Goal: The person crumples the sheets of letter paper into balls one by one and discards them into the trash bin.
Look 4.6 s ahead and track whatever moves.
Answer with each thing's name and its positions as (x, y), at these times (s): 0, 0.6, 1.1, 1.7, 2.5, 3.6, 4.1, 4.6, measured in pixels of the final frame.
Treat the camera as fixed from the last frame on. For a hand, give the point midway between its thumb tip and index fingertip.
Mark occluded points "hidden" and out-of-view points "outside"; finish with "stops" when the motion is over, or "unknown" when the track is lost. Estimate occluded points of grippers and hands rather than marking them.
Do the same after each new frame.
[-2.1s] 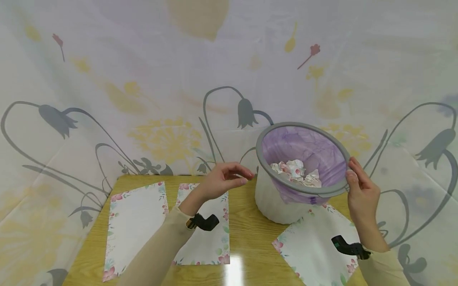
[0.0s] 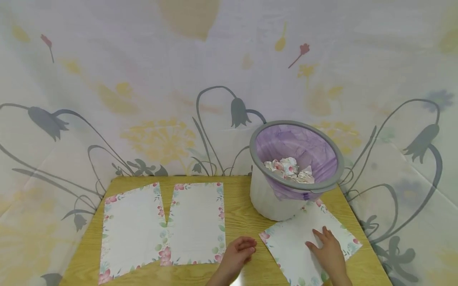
floral-bordered letter paper: (309, 243) (301, 243) (292, 246) (291, 249) (283, 253) (262, 234) (257, 231) (254, 232)
left hand: (258, 244) (266, 248) (259, 246) (260, 247) (258, 246) (245, 234) (240, 232) (240, 226)
right hand: (310, 236) (307, 242) (296, 247) (326, 239) (303, 243) (273, 228) (267, 224) (267, 226)

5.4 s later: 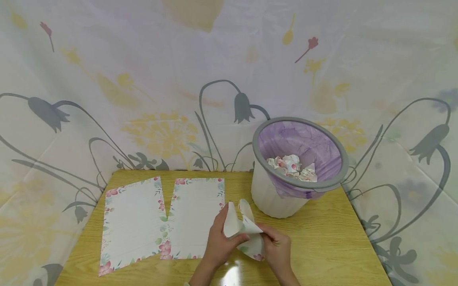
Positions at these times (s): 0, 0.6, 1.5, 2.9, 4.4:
left hand: (242, 217) (250, 224) (242, 224) (244, 238) (237, 229)
right hand: (260, 227) (258, 231) (257, 226) (267, 215) (244, 230)

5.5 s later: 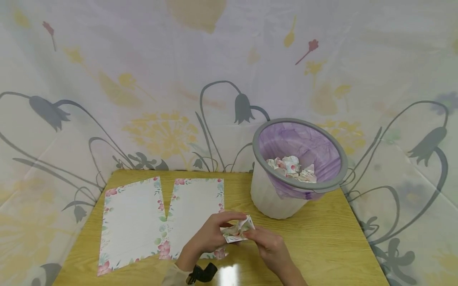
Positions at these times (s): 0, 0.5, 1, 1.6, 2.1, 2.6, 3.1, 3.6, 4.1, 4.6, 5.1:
floral-bordered letter paper: (239, 230) (240, 223) (239, 222) (243, 223) (245, 223) (238, 223) (241, 232) (241, 235) (247, 233) (246, 229) (246, 226)
left hand: (246, 228) (243, 224) (239, 222) (244, 219) (244, 224) (232, 219) (237, 223) (240, 224) (246, 238) (250, 237) (245, 239)
right hand: (249, 236) (251, 224) (248, 222) (257, 216) (259, 215) (257, 217) (251, 226) (252, 223) (257, 217) stops

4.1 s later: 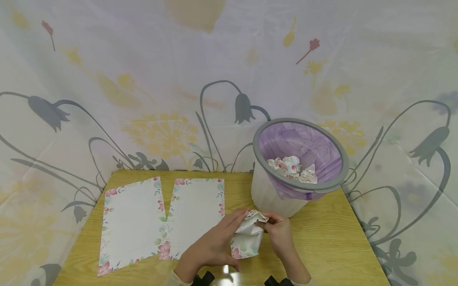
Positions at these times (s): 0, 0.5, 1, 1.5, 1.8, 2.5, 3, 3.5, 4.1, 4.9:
floral-bordered letter paper: (248, 234) (246, 230) (246, 227) (245, 226) (248, 227) (246, 224) (243, 231) (244, 225) (243, 222) (238, 232)
left hand: (246, 239) (250, 238) (245, 240) (239, 224) (241, 224) (235, 218) (237, 226) (238, 223) (235, 224) (239, 226)
right hand: (258, 218) (255, 217) (255, 218) (254, 224) (253, 225) (247, 221) (249, 228) (250, 221) (254, 217) (252, 230)

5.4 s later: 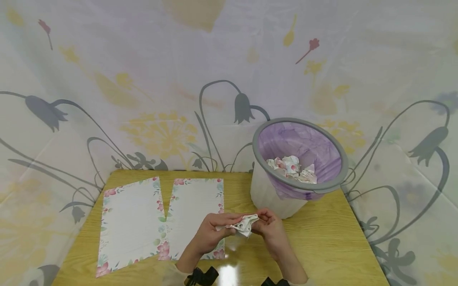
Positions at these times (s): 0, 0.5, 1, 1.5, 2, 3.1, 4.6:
floral-bordered letter paper: (244, 224) (243, 211) (248, 216) (248, 219) (246, 226) (234, 221) (243, 222)
left hand: (242, 222) (243, 213) (245, 222) (243, 221) (247, 224) (230, 213) (249, 230)
right hand: (253, 218) (249, 212) (249, 212) (245, 218) (248, 222) (241, 223) (249, 216)

